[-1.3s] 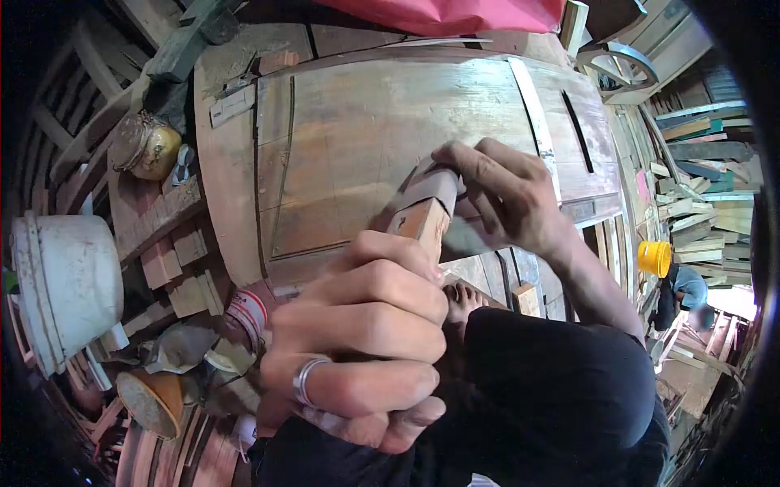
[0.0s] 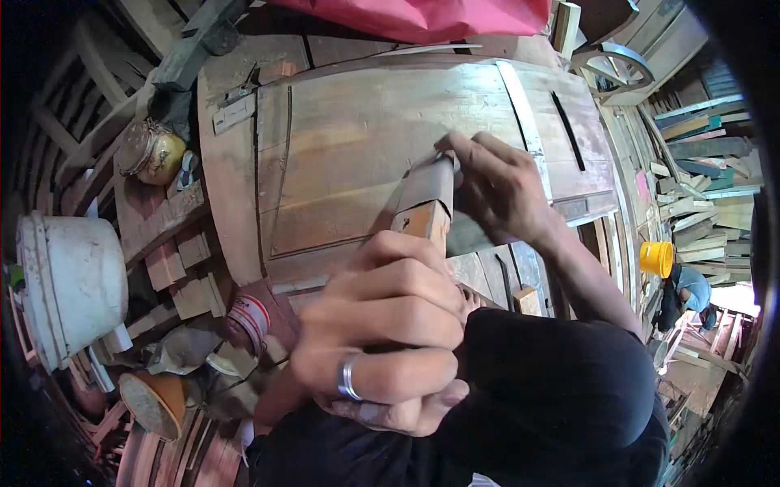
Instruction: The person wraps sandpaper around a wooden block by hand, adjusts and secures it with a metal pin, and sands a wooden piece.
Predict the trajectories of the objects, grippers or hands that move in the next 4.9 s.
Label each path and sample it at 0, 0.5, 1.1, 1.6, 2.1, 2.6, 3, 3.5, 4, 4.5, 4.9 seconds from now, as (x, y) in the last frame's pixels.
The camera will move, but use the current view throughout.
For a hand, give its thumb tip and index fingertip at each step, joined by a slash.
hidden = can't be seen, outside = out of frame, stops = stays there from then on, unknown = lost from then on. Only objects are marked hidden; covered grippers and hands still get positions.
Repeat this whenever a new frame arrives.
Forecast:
wooden stick wrapped in sandpaper: (422, 224) (410, 222) (418, 214) (417, 213) (409, 208) (405, 202) (410, 213) stops
curved metal hook pin: (448, 158) (431, 189) (506, 137) (506, 151) (440, 161) (452, 149) (454, 147) (446, 144) (439, 149) (426, 169) (434, 157)
left hand: (451, 375)/(446, 366) (447, 388)/(432, 366) (447, 371)/(431, 360) (443, 375)/(421, 361) (435, 377)/(410, 358) (426, 370)/(393, 346) (436, 377)/(426, 367) (428, 364)/(412, 349) (443, 366)/(423, 352) (437, 372)/(419, 359) (438, 372)/(428, 361)
right hand: (466, 174)/(441, 136) (464, 194)/(433, 163) (503, 143)/(498, 100) (523, 140)/(496, 131) (445, 193)/(436, 141) (451, 182)/(444, 128) (457, 161)/(442, 132) (463, 158)/(445, 126) (450, 154)/(446, 139) (444, 172)/(436, 160) (450, 166)/(440, 155)

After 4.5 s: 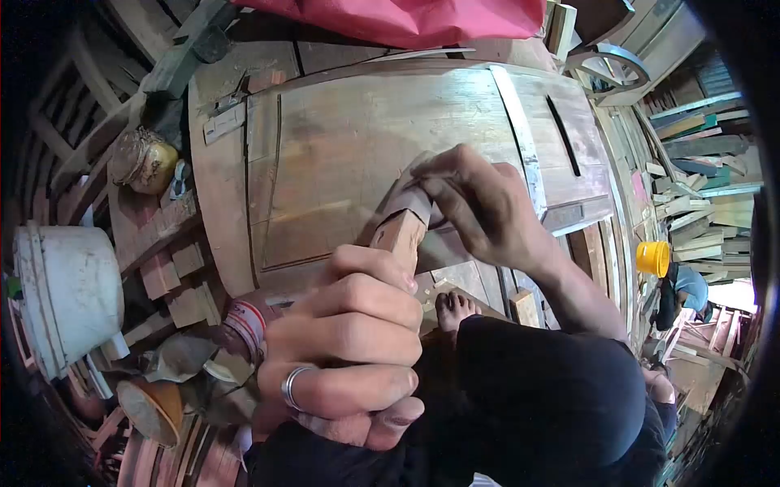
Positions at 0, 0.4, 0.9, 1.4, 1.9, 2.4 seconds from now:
curved metal hook pin: (417, 180) (425, 168) (430, 161) (434, 154) (423, 179) hidden
left hand: (426, 392)/(405, 382) (427, 391)/(415, 384) (418, 412)/(393, 387) (423, 409)/(409, 381) (439, 392)/(432, 382) (429, 387)/(422, 381)
right hand: (435, 184)/(427, 171) (441, 177)/(431, 165) (435, 194)/(413, 181) (450, 158)/(430, 150) (441, 180)/(421, 169) (444, 182)/(421, 171)

